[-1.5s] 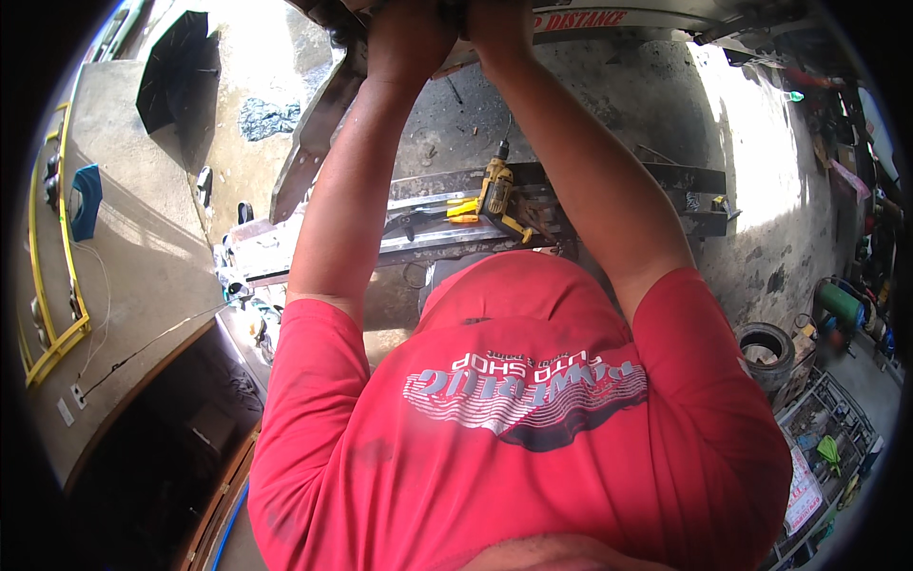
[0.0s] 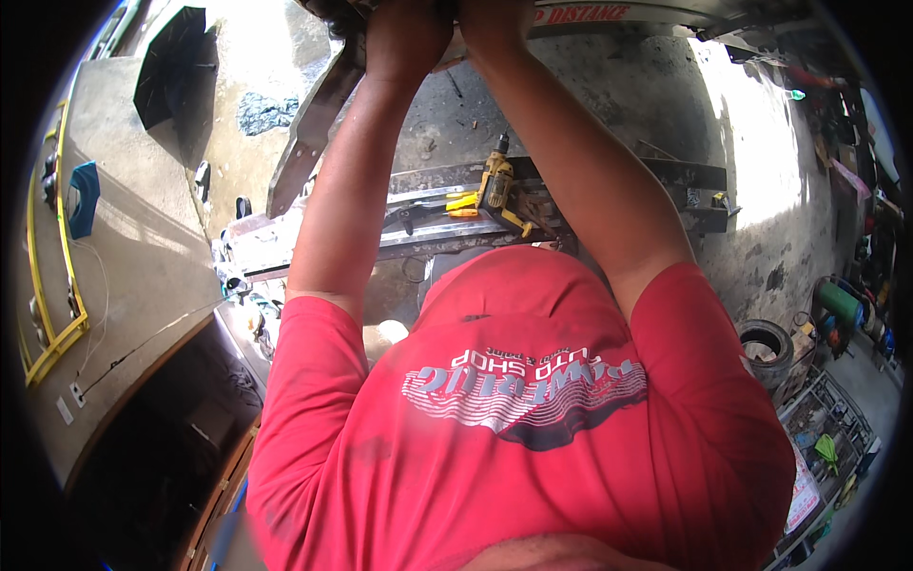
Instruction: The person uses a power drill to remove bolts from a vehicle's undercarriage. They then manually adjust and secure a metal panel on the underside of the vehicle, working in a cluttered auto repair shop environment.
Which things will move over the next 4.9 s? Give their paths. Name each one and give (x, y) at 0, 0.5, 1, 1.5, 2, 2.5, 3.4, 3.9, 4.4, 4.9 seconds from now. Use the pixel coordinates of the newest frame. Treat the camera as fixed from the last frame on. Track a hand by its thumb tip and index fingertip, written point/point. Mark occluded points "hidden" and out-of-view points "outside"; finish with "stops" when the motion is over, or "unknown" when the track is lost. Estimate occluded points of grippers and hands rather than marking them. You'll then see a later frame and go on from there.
small dark metal latch bracket: (447, 9) (444, 11) (454, 7) (446, 8) hidden hidden outside (474, 0) outside outside
left hand: outside (440, 17)/outside (437, 14)/outside (435, 15)/outside (420, 24)/outside (460, 11)/outside outside (471, 9)/outside (456, 16)/outside (448, 5)/outside

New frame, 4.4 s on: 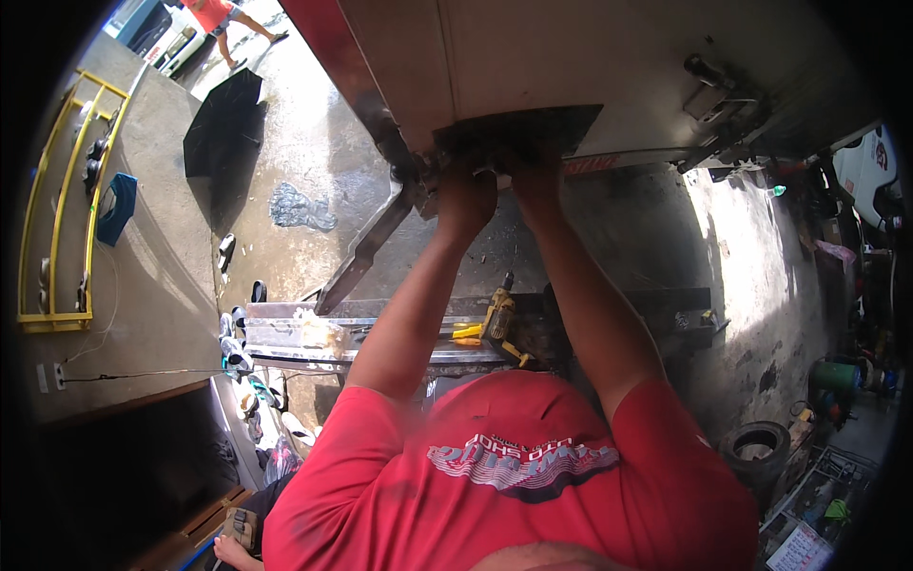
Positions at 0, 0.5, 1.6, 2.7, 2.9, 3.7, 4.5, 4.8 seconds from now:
small dark metal latch bracket: (492, 158) (488, 152) (501, 151) (493, 151) (494, 152) (492, 152) (465, 165) (473, 162)
left hand: (484, 173)/(490, 148) (479, 163)/(485, 140) (486, 160)/(487, 137) (481, 157)/(489, 136) (482, 160)/(489, 137) (476, 165)/(486, 138) (473, 130)/(474, 127) (481, 129)/(484, 127)
right hand: (502, 149)/(500, 140) (499, 148)/(507, 139) (499, 144)/(502, 141) (480, 159)/(496, 142) (476, 171)/(495, 148) (476, 200)/(485, 194) (577, 402)/(583, 399) (559, 369)/(561, 364)

